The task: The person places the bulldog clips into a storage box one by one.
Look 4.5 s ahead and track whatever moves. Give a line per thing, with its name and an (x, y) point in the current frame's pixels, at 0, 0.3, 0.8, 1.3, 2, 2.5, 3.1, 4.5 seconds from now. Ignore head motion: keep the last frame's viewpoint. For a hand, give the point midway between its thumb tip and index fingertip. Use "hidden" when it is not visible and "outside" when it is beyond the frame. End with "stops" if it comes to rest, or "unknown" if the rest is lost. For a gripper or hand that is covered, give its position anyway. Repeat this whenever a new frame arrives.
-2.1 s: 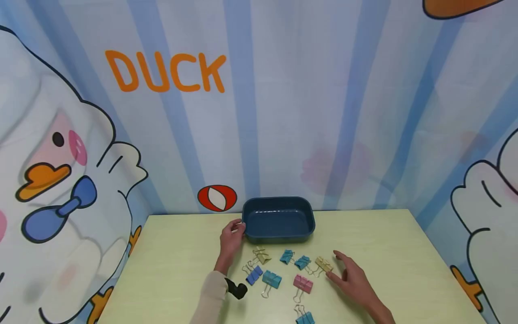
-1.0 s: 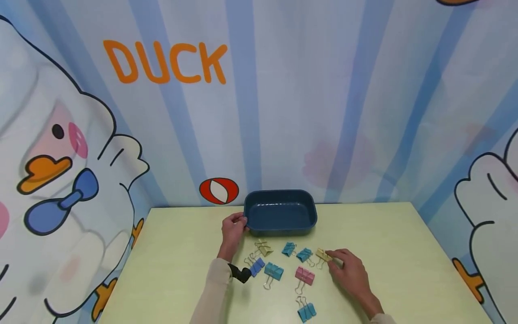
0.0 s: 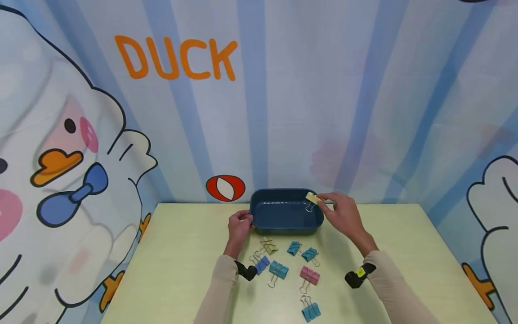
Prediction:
yellow bulldog clip: (312, 198) (306, 193) (310, 215) stops
teal bulldog clip: (309, 255) (309, 255) (309, 255) (309, 255) (309, 255) (310, 256) (310, 236) (299, 221)
right hand: (312, 197) (305, 192) (307, 198) (305, 228) (305, 246) (306, 248) (306, 231) (289, 197)

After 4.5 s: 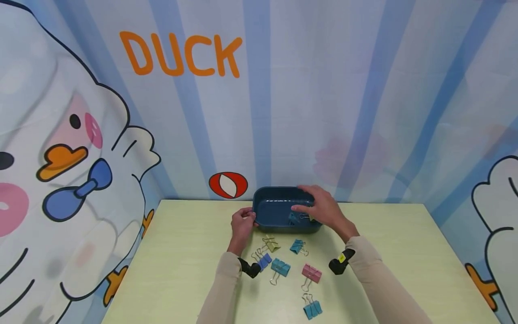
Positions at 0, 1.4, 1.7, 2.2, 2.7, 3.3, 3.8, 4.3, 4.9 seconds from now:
teal bulldog clip: (297, 246) (296, 246) (298, 248) (298, 250) (295, 247) (292, 222) (290, 203) (287, 204) (275, 220)
right hand: (292, 195) (294, 240) (295, 241) (295, 242) (293, 240) (290, 218) (288, 201) (286, 196) (277, 215)

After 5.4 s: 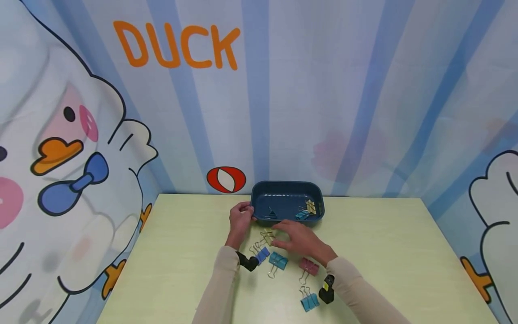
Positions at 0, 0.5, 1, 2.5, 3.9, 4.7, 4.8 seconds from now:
yellow bulldog clip: (270, 238) (271, 238) (272, 236) (279, 223) (292, 208) stops
right hand: (270, 230) (268, 232) (270, 230) (279, 215) (286, 181) (297, 207) (297, 214)

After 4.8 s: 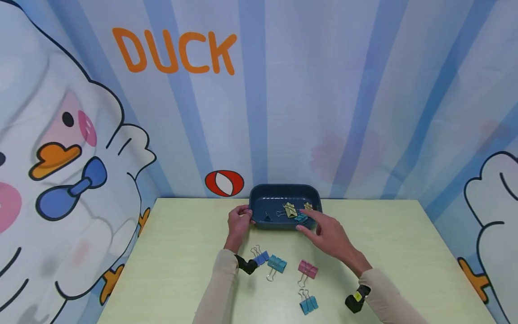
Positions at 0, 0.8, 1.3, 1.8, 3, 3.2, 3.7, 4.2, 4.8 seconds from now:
pink bulldog clip: (308, 270) (307, 269) (306, 269) (305, 267) (305, 264) (304, 258) (299, 221) (299, 188) (296, 187)
right hand: (295, 216) (299, 264) (303, 261) (302, 261) (302, 256) (302, 250) (299, 219) (297, 189) (295, 188)

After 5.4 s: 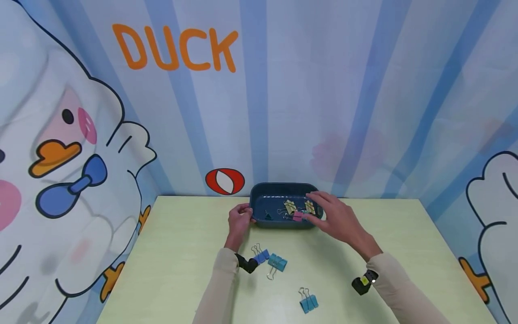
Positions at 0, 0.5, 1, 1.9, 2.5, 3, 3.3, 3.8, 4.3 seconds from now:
teal bulldog clip: (309, 304) (309, 304) (309, 304) (308, 305) (308, 306) (308, 297) (310, 274) (303, 227) (290, 199)
right hand: (302, 203) (307, 226) (305, 263) (302, 289) (302, 289) (303, 282) (306, 261) (300, 221) (289, 194)

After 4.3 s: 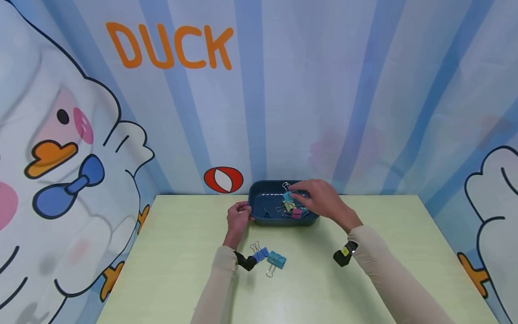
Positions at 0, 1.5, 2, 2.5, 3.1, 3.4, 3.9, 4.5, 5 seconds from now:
teal bulldog clip: (289, 196) (273, 209) stops
teal bulldog clip: (277, 260) (277, 260) (277, 260) (276, 259) (278, 259) (278, 256) (281, 243) (292, 196) (293, 181)
right hand: (287, 192) (280, 216) (277, 247) (277, 253) (278, 251) (278, 249) (281, 237) (292, 196) (292, 181)

